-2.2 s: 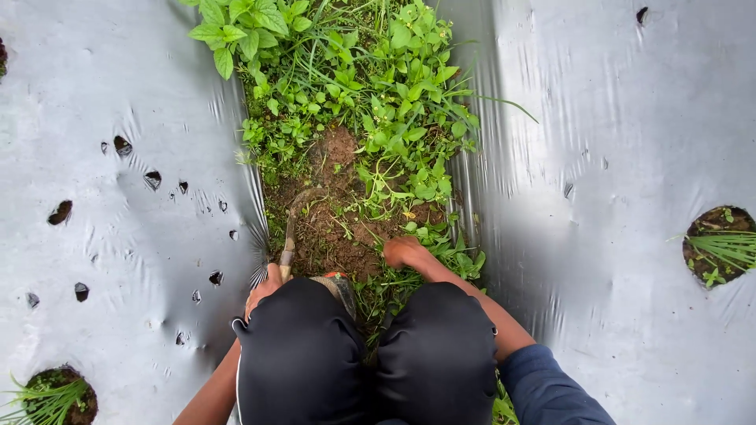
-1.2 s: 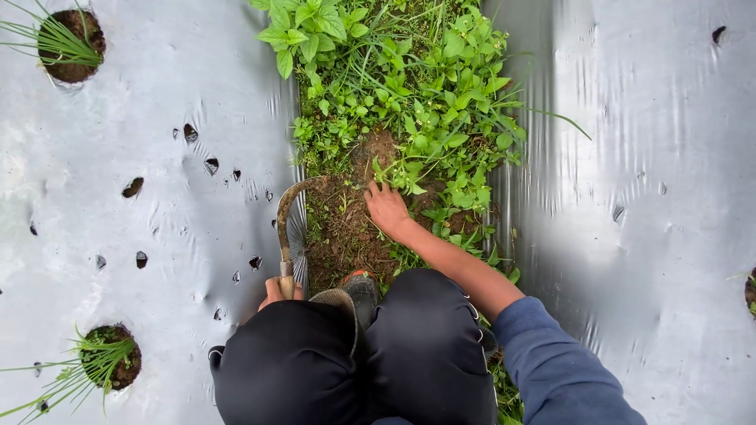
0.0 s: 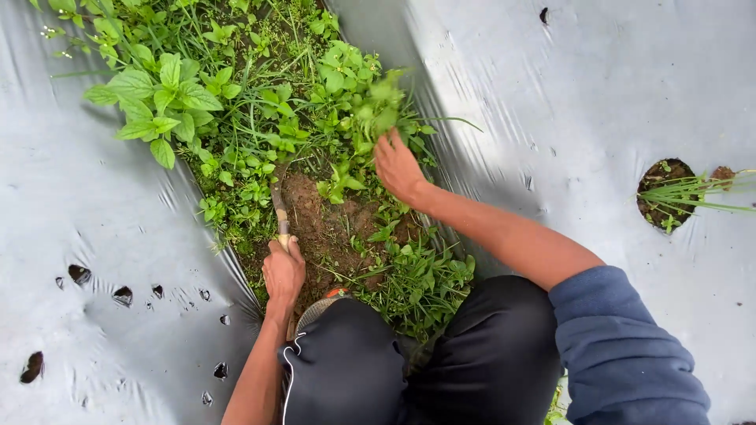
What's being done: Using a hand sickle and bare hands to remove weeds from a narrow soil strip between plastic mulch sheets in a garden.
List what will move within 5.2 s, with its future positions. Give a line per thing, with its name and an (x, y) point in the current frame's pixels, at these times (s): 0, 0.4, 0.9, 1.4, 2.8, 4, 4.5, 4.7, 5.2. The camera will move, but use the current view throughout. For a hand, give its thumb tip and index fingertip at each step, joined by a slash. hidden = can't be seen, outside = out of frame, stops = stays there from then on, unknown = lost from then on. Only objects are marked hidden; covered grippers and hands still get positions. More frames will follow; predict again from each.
hand sickle with wooden handle: (282, 221) (277, 226) (313, 253) (289, 258) (304, 221) (295, 216) (326, 241) (329, 247) (343, 229)
left hand: (296, 243)/(292, 253) (298, 249)/(295, 258) (318, 275)/(307, 283) (297, 280)/(289, 290) (315, 235)/(307, 246) (315, 240)/(309, 250) (330, 260)/(320, 270) (328, 259)/(319, 268) (346, 248)/(334, 255)
right hand: (393, 179)/(382, 156) (424, 147)/(424, 140) stops

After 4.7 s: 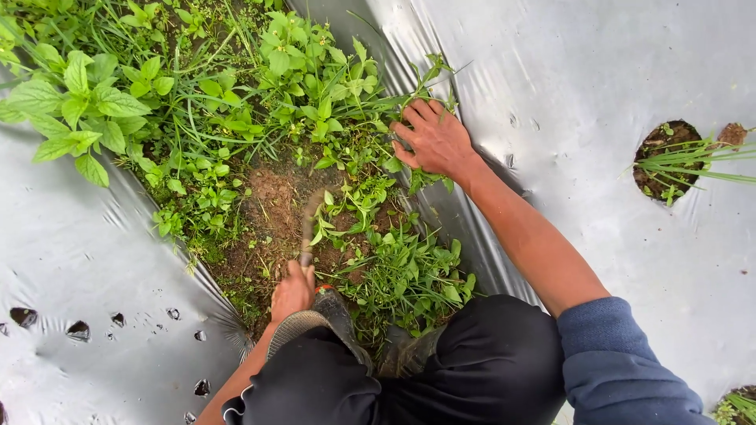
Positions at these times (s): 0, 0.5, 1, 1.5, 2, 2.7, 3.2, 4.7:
hand sickle with wooden handle: (306, 249) (319, 229) (267, 218) (315, 231) (304, 222) (249, 236) (284, 260) (284, 267)
left hand: (306, 263)/(298, 272) (324, 249)/(313, 257) (286, 237)/(279, 247) (313, 243)/(305, 252) (305, 243)/(296, 252) (281, 257)/(275, 267) (294, 275)/(284, 287) (289, 280)/(283, 290)

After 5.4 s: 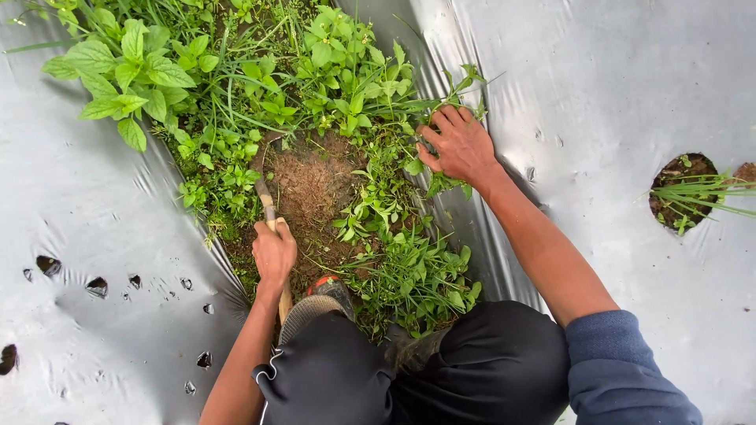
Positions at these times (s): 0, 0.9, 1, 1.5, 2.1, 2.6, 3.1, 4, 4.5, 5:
hand sickle with wooden handle: (268, 207) (325, 222) (307, 211) (319, 219) (336, 229) (308, 203) (294, 196) (279, 199) (296, 246) (291, 233)
pile of cut green weeds: (421, 277) (421, 277) (421, 277) (421, 277) (421, 277) (421, 277) (421, 277) (421, 277) (421, 277) (397, 276)
left hand: (282, 226)/(279, 233) (323, 240)/(311, 247) (312, 235)/(301, 242) (317, 236)/(308, 242) (327, 249)/(316, 251) (309, 226)/(298, 232) (305, 222)/(298, 230) (295, 227)/(285, 235) (301, 273)/(287, 278) (298, 257)/(286, 265)
right hand: (419, 143)/(425, 132) (421, 140)/(427, 130) (420, 141)/(427, 131) (419, 141)/(425, 130) (418, 142)/(426, 131) (419, 143)/(426, 132) (420, 142)/(425, 130) (422, 140)/(410, 120) (363, 215)/(345, 195) (408, 248)/(413, 243)

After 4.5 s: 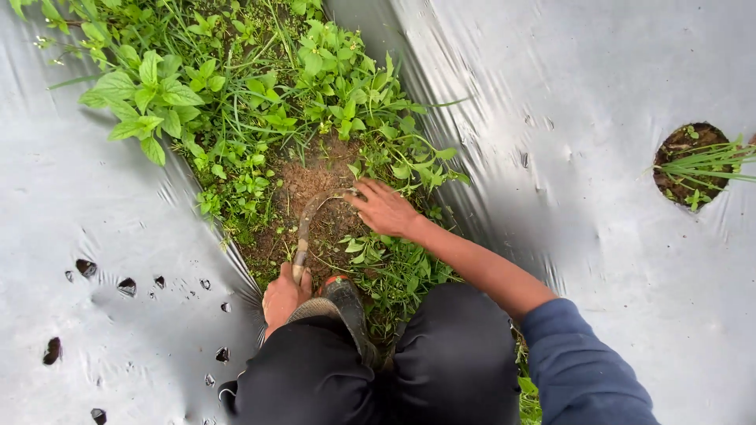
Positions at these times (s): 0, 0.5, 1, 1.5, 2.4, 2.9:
hand sickle with wooden handle: (301, 248) (295, 236) (279, 242) (265, 267) (112, 316) (134, 311)
left hand: (306, 273)/(293, 279) (302, 258)/(292, 267) (287, 265)/(286, 271) (277, 290)/(271, 294) (132, 332)/(142, 329) (150, 323)/(156, 325)
right hand: (363, 215)/(345, 196) (413, 246)/(418, 242) (366, 286)/(356, 260) (380, 285)/(377, 263) (336, 242)/(352, 230) (323, 227)/(334, 235)

